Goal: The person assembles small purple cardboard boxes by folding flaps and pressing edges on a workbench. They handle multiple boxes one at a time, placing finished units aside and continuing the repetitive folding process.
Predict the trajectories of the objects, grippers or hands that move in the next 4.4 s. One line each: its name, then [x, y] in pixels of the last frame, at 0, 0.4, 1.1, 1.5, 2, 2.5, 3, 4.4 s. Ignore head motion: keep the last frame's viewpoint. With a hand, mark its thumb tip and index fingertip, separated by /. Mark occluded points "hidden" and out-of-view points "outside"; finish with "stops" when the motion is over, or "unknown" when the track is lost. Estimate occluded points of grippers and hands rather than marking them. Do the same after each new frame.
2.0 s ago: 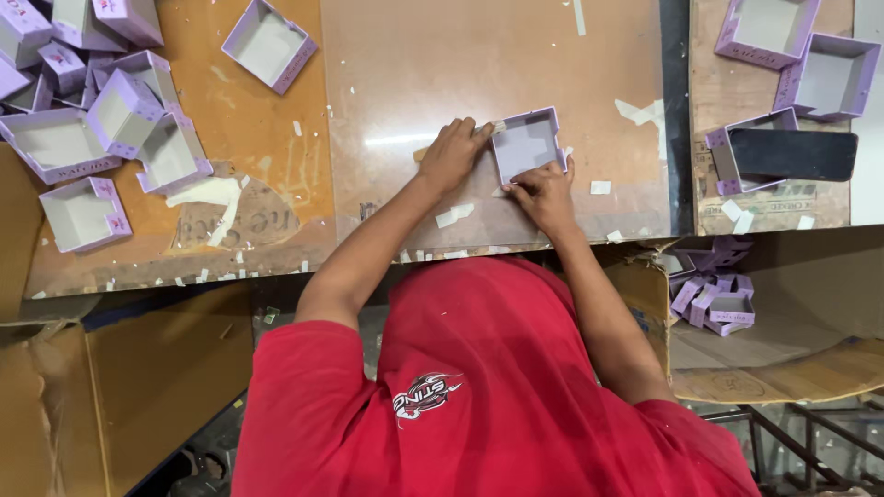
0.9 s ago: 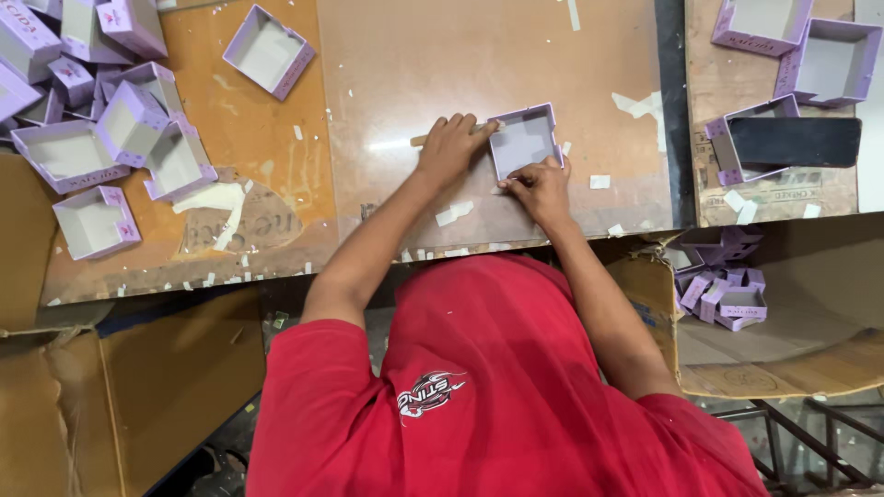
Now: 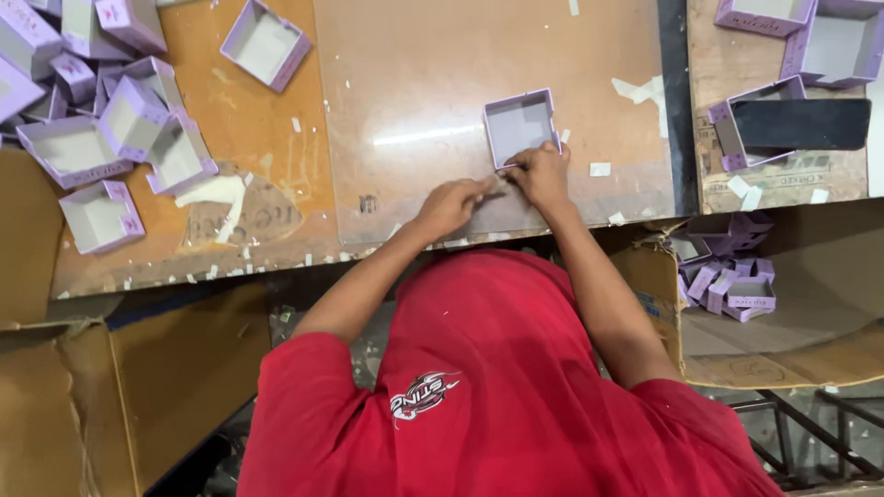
small purple cardboard box: [521, 130] [518, 128] [521, 130] [523, 129] [540, 155] [693, 279] hidden hidden
small purple cardboard box: [265, 46] [265, 46] [265, 46] [265, 46] [265, 46] [258, 43] [376, 87] [459, 150]
flat wooden pressing stick with taped tip: [477, 195] [477, 167] [451, 142] [452, 122] [443, 189] [297, 72] [398, 133] [441, 162]
left hand: [472, 200]/[495, 180] [487, 166]/[496, 147] [479, 133]/[486, 114] [482, 121]/[494, 98] [461, 198]/[453, 167] [310, 80]/[276, 54] [394, 147]/[392, 127] [451, 176]/[461, 155]
right hand: [505, 171]/[508, 168] [494, 174]/[507, 168] [492, 171]/[508, 169] [492, 171]/[507, 167] [512, 195]/[531, 190] [686, 295]/[704, 296] [617, 203]/[624, 187] [460, 118]/[458, 115]

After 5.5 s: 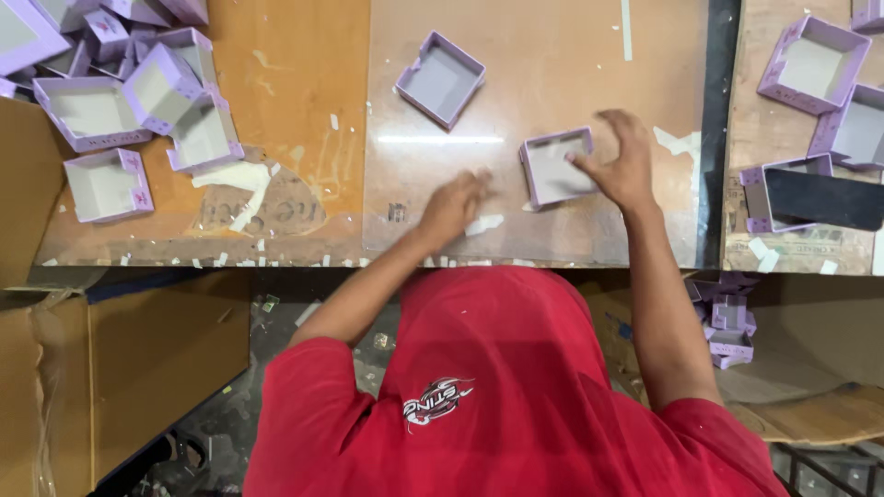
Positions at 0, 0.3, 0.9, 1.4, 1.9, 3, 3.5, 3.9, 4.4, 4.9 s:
small purple cardboard box: [558, 167] [562, 156] [566, 155] [557, 156] [557, 154] [559, 152] [561, 150] [559, 152] [557, 156] [584, 167]
flat wooden pressing stick with taped tip: [472, 189] [498, 149] [488, 153] [516, 204] [504, 200] [507, 195] [484, 125] [514, 191] [511, 120] [547, 134]
left hand: [474, 197]/[491, 175] [501, 151]/[513, 125] [517, 148]/[532, 126] [518, 204]/[538, 183] [525, 199]/[538, 176] [527, 198]/[537, 177] [514, 123]/[530, 99] [527, 196]/[536, 172] [517, 124]/[520, 100] [574, 129]/[589, 108]
right hand: [566, 158]/[595, 125] [534, 208]/[544, 189] [529, 200]/[540, 196] [535, 201]/[541, 193] [529, 201]/[541, 194] [527, 195]/[547, 186] [524, 195]/[547, 190] [525, 191]/[546, 188] [559, 182]/[557, 176] [597, 181]/[579, 174]

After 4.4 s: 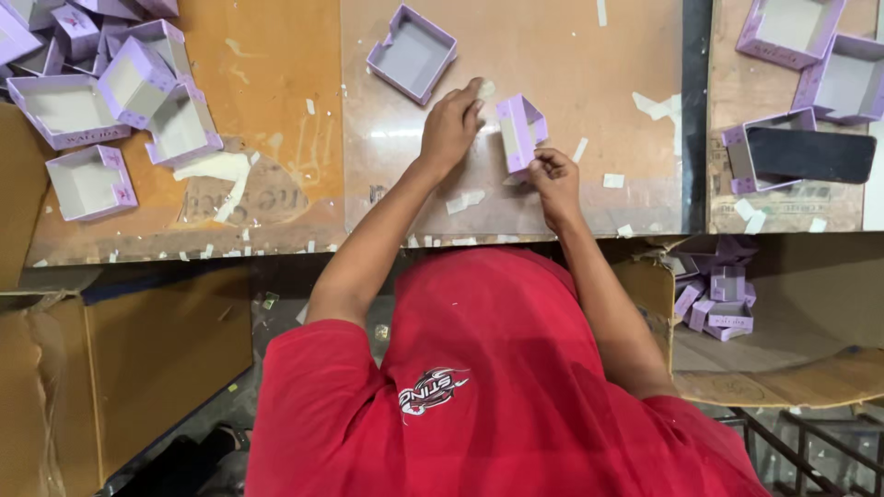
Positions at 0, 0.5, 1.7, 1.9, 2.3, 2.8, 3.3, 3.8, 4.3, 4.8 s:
small purple cardboard box: [521, 134] [542, 143] [564, 162] [657, 266] hidden hidden hidden hidden hidden hidden
small purple cardboard box: [412, 54] [412, 54] [412, 54] [410, 48] [454, 60] [497, 163] [481, 141] [490, 140] stops
flat wooden pressing stick with taped tip: [475, 99] [512, 112] [477, 80] [427, 106] [417, 121] [422, 159] [434, 148] [461, 144] [480, 186] [481, 182]
left hand: [481, 102]/[484, 78] [539, 106]/[554, 83] [491, 92]/[489, 66] [461, 95]/[432, 54] [438, 112]/[439, 112] [464, 176]/[460, 168] [433, 159]/[434, 150] [462, 152]/[472, 127] [472, 190]/[488, 172] [471, 191]/[491, 168]
right hand: [529, 162]/[527, 156] [566, 159]/[548, 152] [587, 187]/[580, 185] [674, 298]/[670, 301] [720, 279]/[743, 272] [507, 169]/[504, 128] [488, 134]/[486, 114] [502, 137]/[496, 116] stops

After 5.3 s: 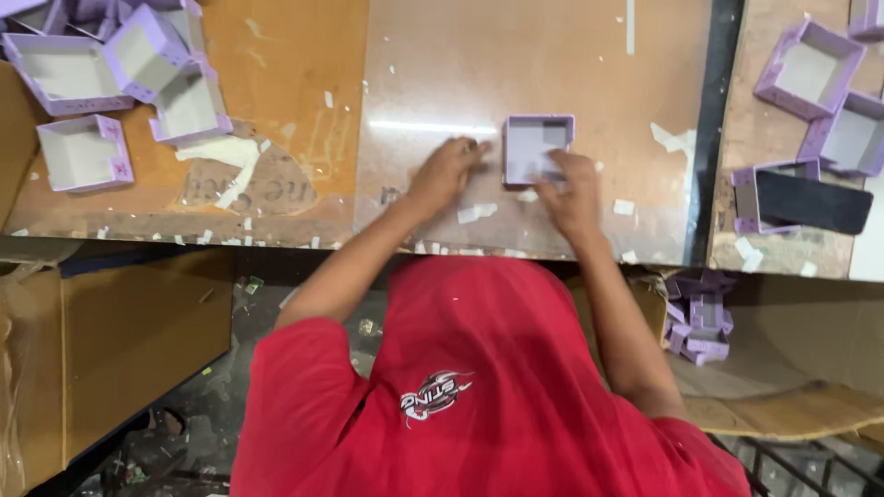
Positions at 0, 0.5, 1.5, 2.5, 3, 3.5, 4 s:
flat wooden pressing stick with taped tip: [467, 152] [463, 126] [486, 168] [471, 105] [473, 157] [472, 137] [481, 160]
left hand: [465, 167]/[488, 145] [487, 131]/[507, 113] [487, 176]/[506, 155] [503, 107]/[519, 76] [495, 162]/[518, 144] [497, 132]/[520, 114] [505, 166]/[527, 150]
right hand: [535, 180]/[552, 155] [503, 183]/[508, 179] [507, 181]/[525, 173] stops

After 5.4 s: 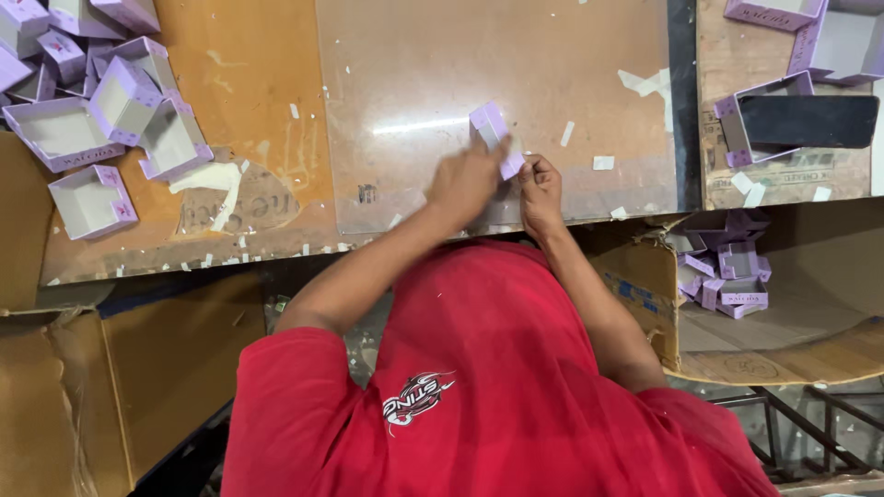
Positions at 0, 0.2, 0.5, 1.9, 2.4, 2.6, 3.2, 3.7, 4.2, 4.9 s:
small purple cardboard box: [496, 139] [494, 141] [496, 139] [780, 290] hidden hidden hidden hidden hidden hidden
small purple cardboard box: hidden hidden hidden hidden hidden hidden outside [434, 97] [479, 115] [484, 122]
flat wooden pressing stick with taped tip: [481, 163] [444, 129] [455, 130] [415, 158] [374, 119] [366, 92] [372, 122] [378, 106] [423, 96] [493, 159]
left hand: [490, 172]/[506, 137] [461, 120]/[471, 82] [465, 127]/[472, 92] [422, 156]/[416, 131] [388, 95]/[366, 77] [376, 80]/[358, 61] [382, 115]/[363, 94] [399, 94]/[374, 70] [439, 98]/[427, 66] [499, 157]/[507, 130]
right hand: [522, 164]/[517, 168] [520, 165]/[516, 170] [519, 170]/[515, 171] [728, 298]/[792, 288] [507, 177]/[513, 148] [425, 67]/[421, 44] outside [461, 103]/[455, 108] [502, 138]/[495, 136] [506, 157]/[502, 158]

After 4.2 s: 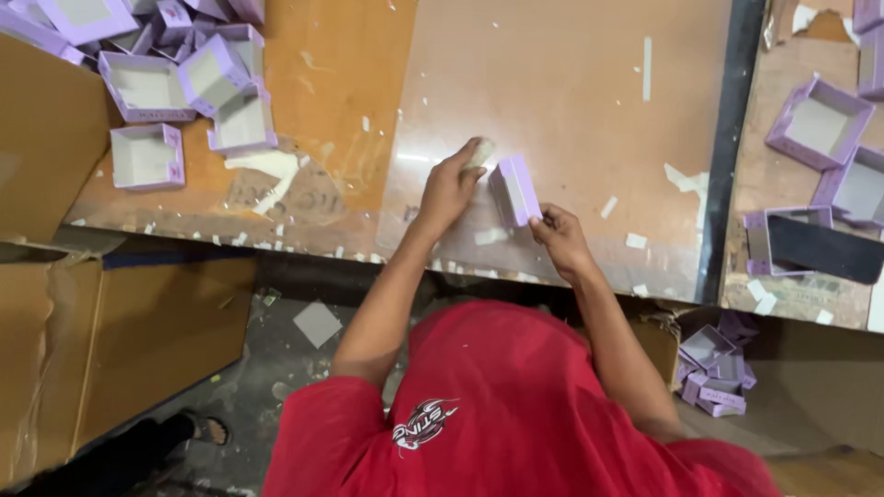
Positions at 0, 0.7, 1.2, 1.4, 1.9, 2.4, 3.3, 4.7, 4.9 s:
small purple cardboard box: [514, 192] [518, 200] [516, 198] [518, 209] [536, 209] [543, 203] [552, 195] stops
flat wooden pressing stick with taped tip: [468, 164] [522, 240] [524, 237] [479, 201] [485, 212] [489, 221] [530, 240] stops
left hand: [483, 169]/[479, 138] [527, 241]/[541, 217] [520, 242]/[538, 210] [501, 218]/[502, 182] [487, 216]/[491, 206] [478, 234]/[484, 214] [523, 247]/[538, 225] stops
right hand: [531, 220]/[525, 215] [530, 238]/[527, 238] [532, 233]/[530, 236] [528, 235]/[526, 236] [552, 217]/[575, 199] [573, 212]/[579, 191] [556, 217]/[568, 184] [552, 217]/[561, 185] [550, 218]/[560, 186]

